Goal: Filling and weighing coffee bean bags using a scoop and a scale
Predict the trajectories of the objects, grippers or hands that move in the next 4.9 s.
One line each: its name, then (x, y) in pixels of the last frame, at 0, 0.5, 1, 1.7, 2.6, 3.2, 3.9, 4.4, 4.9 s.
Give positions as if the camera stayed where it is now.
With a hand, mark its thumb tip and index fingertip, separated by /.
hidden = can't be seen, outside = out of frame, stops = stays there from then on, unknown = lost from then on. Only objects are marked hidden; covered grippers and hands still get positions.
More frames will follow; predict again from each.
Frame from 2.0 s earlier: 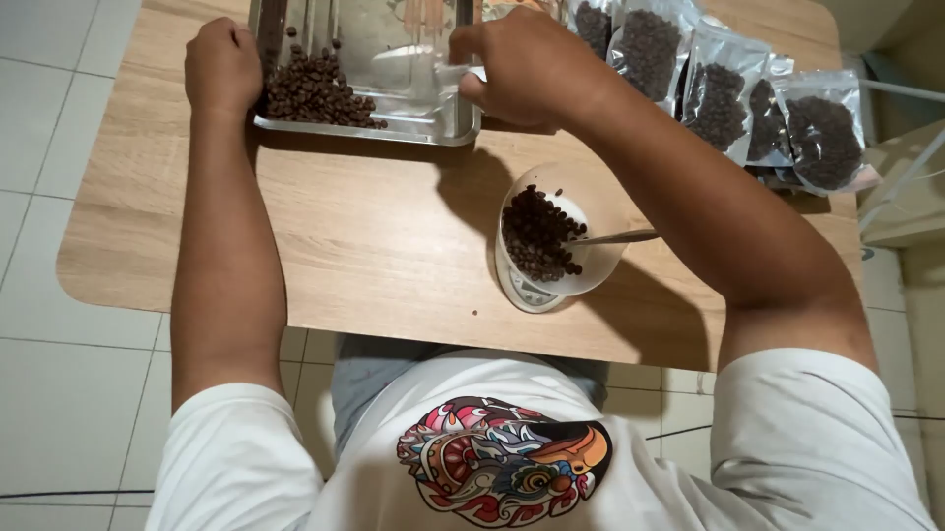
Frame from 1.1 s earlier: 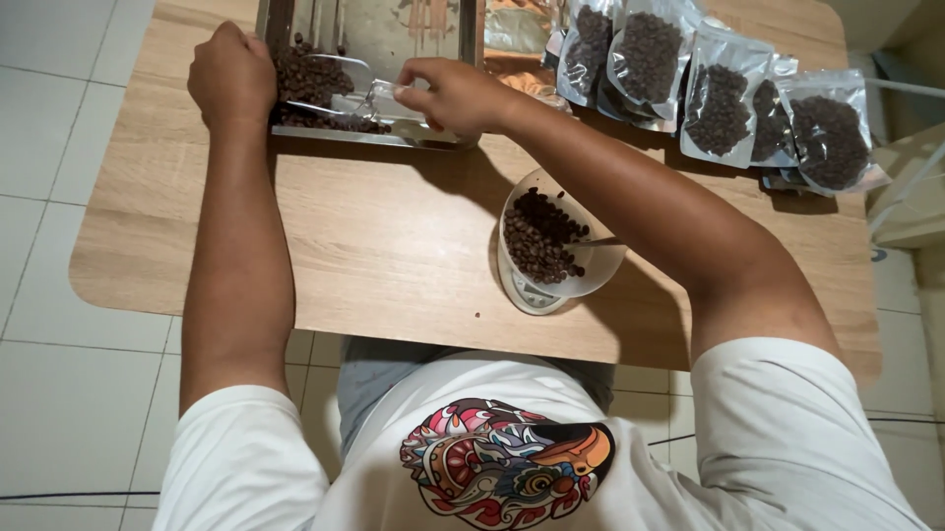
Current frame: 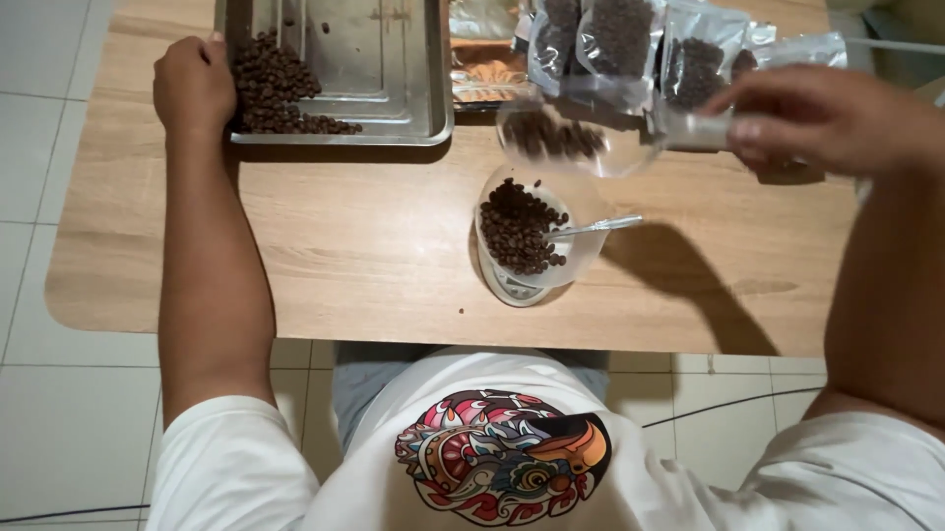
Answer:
clear plastic scoop: (598, 133) (608, 168) outside (285, 70) (293, 67) (294, 81) (343, 101) (293, 91) (300, 89)
left hand: (211, 35)/(213, 80) (217, 32)/(216, 72) (213, 30)/(213, 66) (192, 41)/(198, 72) (189, 18)/(204, 68) (193, 24)/(200, 70) (202, 48)/(195, 75) (210, 37)/(216, 63) (203, 42)/(213, 67)
right hand: (740, 137)/(704, 124) (726, 180)/(704, 144) (451, 50)/(489, 45) (377, 118)/(336, 85) (368, 90)/(343, 70) (379, 115)/(346, 81) (417, 136)/(398, 98) (363, 99)/(346, 86) (372, 76)/(362, 70)

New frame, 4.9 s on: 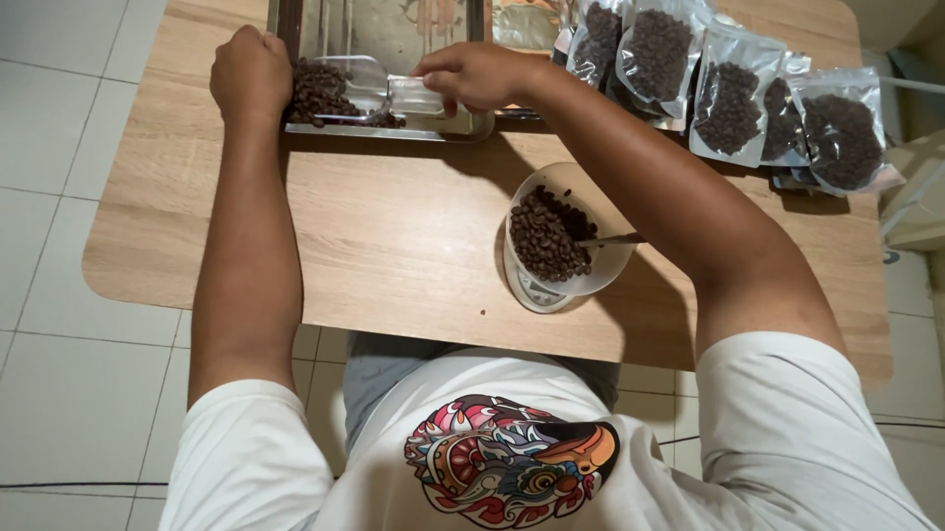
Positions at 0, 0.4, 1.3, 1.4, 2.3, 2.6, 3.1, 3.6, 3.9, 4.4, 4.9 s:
clear plastic scoop: (354, 89) (362, 74) (636, 145) (658, 179) (478, 28) (390, 37) (362, 54) (350, 91) (359, 90) (363, 82) (385, 38)
left hand: (260, 37)/(266, 60) (248, 34)/(252, 66) (277, 31)/(260, 69) (278, 36)/(263, 71) (254, 23)/(260, 56) (253, 28)/(260, 59) (253, 16)/(255, 61) (257, 37)/(253, 62) (255, 31)/(260, 55) (257, 29)/(264, 51) (256, 44)/(247, 62)
right hand: (425, 81)/(413, 74) (432, 61)/(436, 82) (773, 139)/(752, 132) (778, 197)/(756, 165) (537, 49)/(532, 71) (420, 55)/(401, 23) (432, 85)/(410, 53) (431, 119)/(410, 87) (437, 98)/(414, 80) (445, 53)/(430, 67) (495, 26)/(472, 42)

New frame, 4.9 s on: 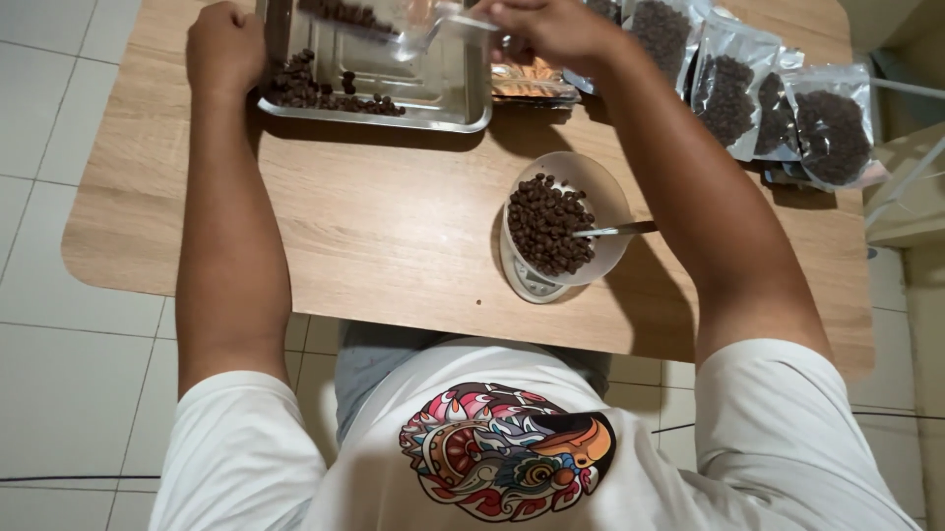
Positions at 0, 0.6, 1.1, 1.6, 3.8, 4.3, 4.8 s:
clear plastic scoop: (381, 21) (632, 163) (672, 172) (466, 55) (575, 15) stops
empty clear foil pouch: (529, 74) (529, 74) (529, 74) (529, 74) (620, 51) (733, 40) (758, 42)
left hand: (242, 25)/(232, 44) outside/(234, 1) outside outside (615, 6)/(589, 26) (710, 93)/(666, 81) (716, 95)/(681, 91)
right hand: (494, 12)/(470, 28) (744, 187)/(728, 168) (756, 223)/(787, 192) (552, 65)/(551, 46) (754, 91)/(772, 57) (656, 98)/(688, 64) (688, 98)/(705, 73)

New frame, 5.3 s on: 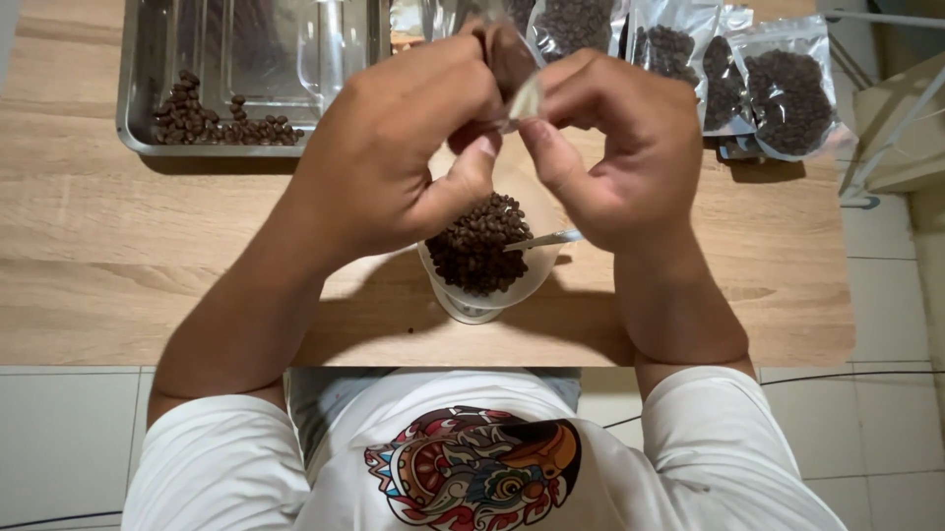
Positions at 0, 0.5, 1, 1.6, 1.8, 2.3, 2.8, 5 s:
empty clear foil pouch: (511, 71) (514, 60) (504, 52) (522, 89) (534, 111) (503, 155) (479, 156) (484, 104)
left hand: (489, 135)/(479, 136) (484, 127)/(474, 136) (500, 135)/(485, 116) (440, 125)/(432, 140) (514, 202)/(479, 125) (510, 256)/(542, 30) (464, 209)/(527, 79) (443, 163)/outside
right hand: (520, 118)/(530, 127) (520, 129)/(521, 137) (494, 115)/(518, 138) (579, 110)/(586, 158) (553, 141)/(545, 166) (542, 148)/(543, 140) (565, 211)/(529, 153) (563, 119)/(553, 142)

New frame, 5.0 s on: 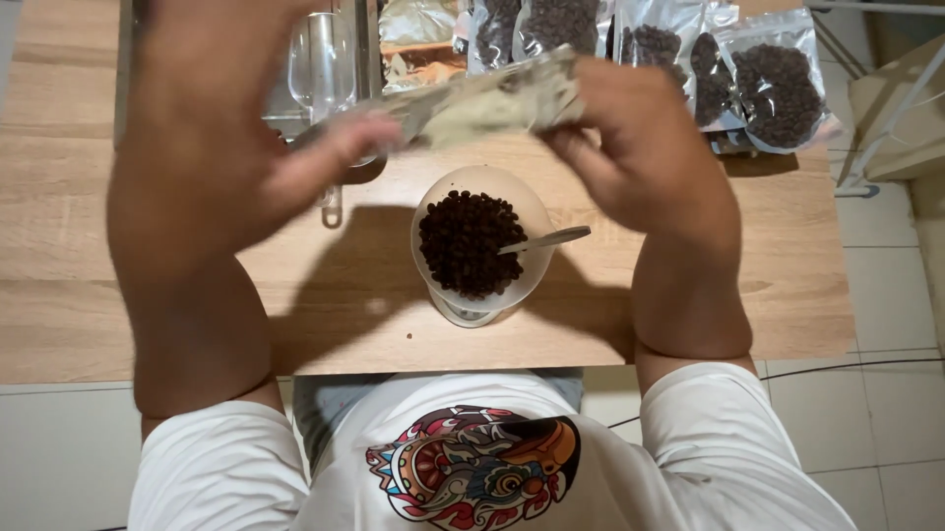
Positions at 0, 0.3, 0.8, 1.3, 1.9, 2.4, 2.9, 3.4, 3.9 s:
empty clear foil pouch: (461, 112) (441, 161) (448, 190) (427, 149) (438, 137) (449, 142) (405, 88) (402, 107) (395, 126)
metal spoon: (542, 240) (542, 240) (542, 240) (542, 240) (542, 240) (542, 240) (542, 240) (542, 245) (504, 260)
left hand: (422, 171)/(375, 6) (433, 293)/(448, 34) (451, 250)/(502, 102) (426, 201)/(478, 66) (512, 231)/(508, 34) (491, 212)/(501, 35) (437, 169)/outside (433, 188)/outside (422, 211)/outside
right hand: (542, 123)/(533, 146) (463, 199)/(433, 196) (461, 241)/(435, 208) (475, 199)/(481, 173) (511, 90)/(536, 103) (509, 231)/(494, 150) (604, 223)/(605, 181) (569, 248)/(582, 265) (540, 209)/(567, 244)

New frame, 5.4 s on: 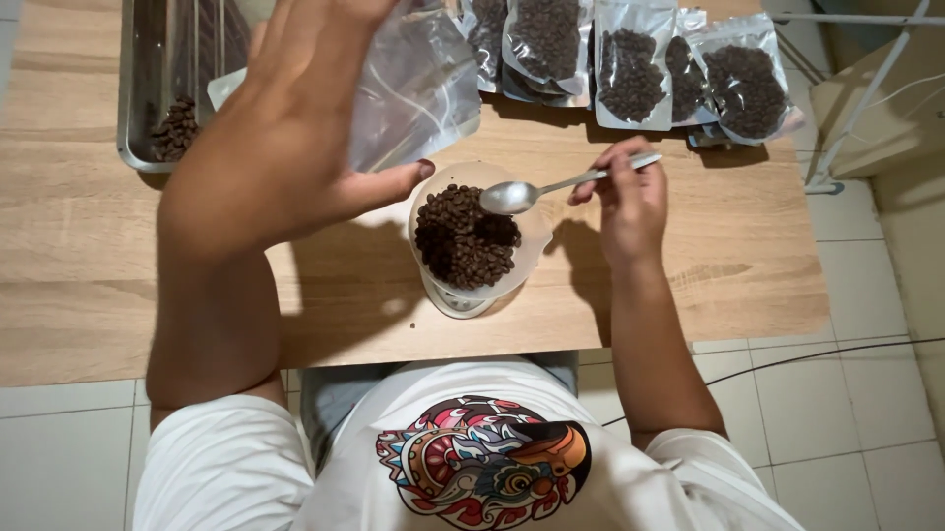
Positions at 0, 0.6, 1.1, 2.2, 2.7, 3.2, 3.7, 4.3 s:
empty clear foil pouch: (402, 96) (396, 96) (449, 151) (412, 107) (453, 136) (428, 104) (430, 118) (460, 147)
metal spoon: (561, 184) (562, 178) (632, 84) (558, 100) (622, 33) (511, 160) (587, 84) (612, 54)
left hand: (427, 172)/outside (414, 172)/outside (471, 223)/(503, 62) (427, 163)/(432, 9) (481, 196)/(493, 40) (449, 171)/(447, 3) (448, 181)/(454, 24) (481, 205)/(496, 58)
right hand: (614, 152)/(605, 162) (613, 140)/(603, 152) (712, 45)/(698, 49) (581, 48)/(578, 54) (688, 11)/(672, 15) (514, 129)/(509, 134) (618, 29)/(618, 16) (663, 15)/(670, 11)

